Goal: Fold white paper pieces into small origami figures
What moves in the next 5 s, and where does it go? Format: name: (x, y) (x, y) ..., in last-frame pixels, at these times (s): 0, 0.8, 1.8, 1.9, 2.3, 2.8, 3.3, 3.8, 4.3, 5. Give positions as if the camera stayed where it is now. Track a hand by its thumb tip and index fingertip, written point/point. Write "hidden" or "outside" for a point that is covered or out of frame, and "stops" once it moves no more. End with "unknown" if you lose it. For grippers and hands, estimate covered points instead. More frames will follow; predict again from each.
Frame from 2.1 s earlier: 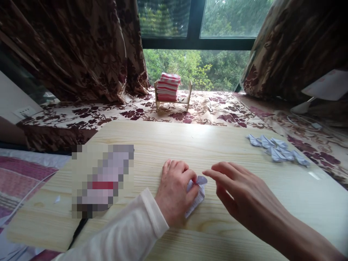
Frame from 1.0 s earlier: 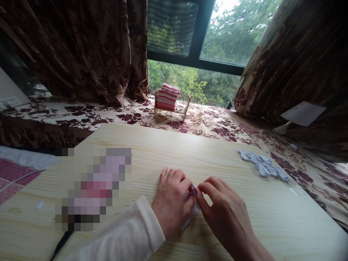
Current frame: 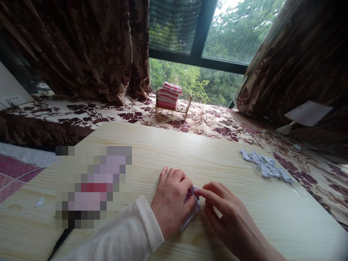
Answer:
white lined paper piece: (193, 205) (193, 203) (195, 211) (199, 211) (207, 208) (201, 203) (202, 193) (207, 188) (213, 192) (213, 194)
left hand: (194, 192)/(192, 194) (195, 195)/(195, 191) (194, 184)/(193, 195) (194, 184)/(193, 193) (195, 187)/(194, 191) (196, 184)/(197, 188) (199, 178)/(201, 184) (206, 176)/(208, 183) (211, 180)/(216, 188) (211, 180)/(216, 185)
right hand: (206, 200)/(193, 194) (212, 199)/(191, 193) (207, 196)/(200, 198) (207, 199)/(202, 198) (209, 192)/(201, 189) (204, 188)/(210, 191) (206, 178)/(207, 186) (211, 176)/(213, 181) (214, 175)/(214, 181) (214, 175)/(211, 178)

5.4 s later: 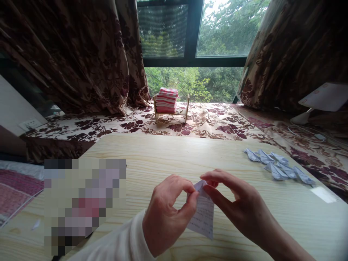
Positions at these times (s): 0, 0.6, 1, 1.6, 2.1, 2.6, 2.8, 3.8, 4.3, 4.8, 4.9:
white lined paper piece: (202, 211) (195, 213) (195, 208) (204, 205) (204, 205) (203, 208) (204, 206) (204, 201) (204, 209) (204, 208) (205, 204)
left hand: (194, 191)/(197, 198) (194, 194)/(200, 201) (193, 193)/(197, 185) (195, 188)/(204, 186) (198, 191)/(207, 191) (195, 189)/(202, 193) (196, 187)/(203, 193) (197, 187)/(204, 189) (198, 188)/(205, 198) (197, 186)/(203, 194) (193, 182)/(198, 187)
right hand: (205, 188)/(200, 181) (203, 194)/(204, 198) (203, 193)/(205, 197) (205, 186)/(208, 193) (204, 190)/(205, 196) (204, 192)/(204, 197) (204, 190)/(207, 199) (205, 189)/(206, 195) (205, 188)/(206, 197) (204, 188)/(203, 195) (205, 184)/(205, 194)

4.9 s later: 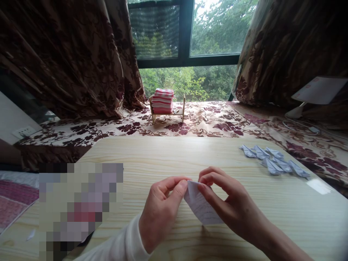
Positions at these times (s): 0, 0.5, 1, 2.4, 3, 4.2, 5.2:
white lined paper piece: (202, 204) (200, 203) (197, 205) (204, 223) (205, 222) (206, 219) (204, 224)
left hand: (188, 182)/(194, 187) (191, 192)/(190, 189) (192, 187)/(193, 182) (189, 205)/(187, 209) (187, 202)/(187, 211) (204, 222)/(203, 206) (200, 225)/(197, 208)
right hand: (200, 184)/(201, 193) (199, 180)/(199, 192) (202, 183)/(198, 180) (194, 196)/(196, 201) (205, 202)/(201, 201) (207, 194)/(203, 200) (206, 201)/(197, 205)

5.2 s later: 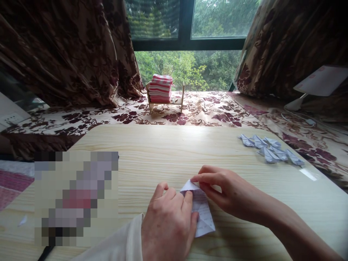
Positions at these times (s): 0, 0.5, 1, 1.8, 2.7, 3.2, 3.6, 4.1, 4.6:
white lined paper piece: (200, 209) (203, 213) (203, 214) (202, 215) (197, 217) (198, 217) (196, 216) (196, 214) (205, 217)
left hand: (196, 209)/(194, 193) (197, 211)/(195, 202) (195, 209)/(194, 202) (196, 208)/(194, 200) (184, 195)/(188, 190) (185, 199)/(186, 196) (186, 197)/(189, 193) (183, 195)/(186, 195) (186, 201)/(180, 191)
right hand: (202, 187)/(193, 191) (204, 189)/(191, 191) (207, 197)/(192, 200) (203, 196)/(191, 194) (204, 194)/(190, 195) (204, 194)/(190, 193) (216, 200)/(192, 190) (225, 197)/(205, 197) (205, 202)/(196, 191)

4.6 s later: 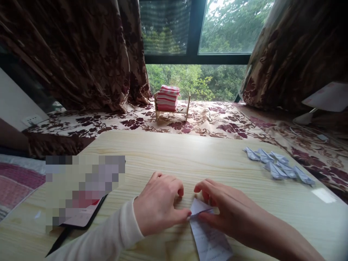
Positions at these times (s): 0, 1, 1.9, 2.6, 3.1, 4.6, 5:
white lined paper piece: (207, 231) (194, 211) (190, 197) (192, 201) (189, 199) (204, 209) (208, 209)
left hand: (188, 211)/(183, 201) (187, 186)/(191, 192) (185, 189)/(190, 189) (192, 189)/(198, 195) (192, 188)/(195, 195) (188, 187)/(191, 198) (191, 190)/(190, 200)
right hand: (207, 215)/(198, 202) (198, 187)/(196, 196) (204, 185)/(201, 185) (201, 188)/(205, 195) (201, 187)/(205, 195) (197, 193)/(199, 202) (199, 188)/(203, 204)

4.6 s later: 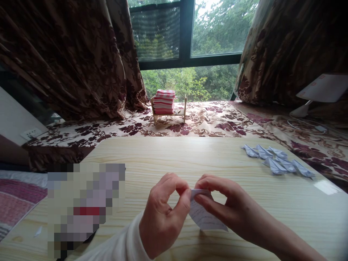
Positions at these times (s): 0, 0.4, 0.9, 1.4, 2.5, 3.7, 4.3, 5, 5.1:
white lined paper piece: (204, 212) (208, 211) (206, 184) (196, 170) (196, 173) (202, 175) stops
left hand: (187, 190)/(191, 201) (191, 193)/(191, 203) (192, 185)/(189, 194) (189, 180)/(190, 189) (186, 179)/(183, 183) (191, 182)/(184, 185) (195, 181)/(197, 180) (195, 185)/(195, 198) (196, 186)/(194, 202)
right hand: (197, 195)/(200, 204) (198, 190)/(203, 206) (200, 181)/(198, 185) (196, 180)/(202, 196) (194, 183)/(198, 196) (191, 189)/(197, 200) (190, 190)/(198, 204) (193, 190)/(194, 200) (192, 192)/(191, 199)

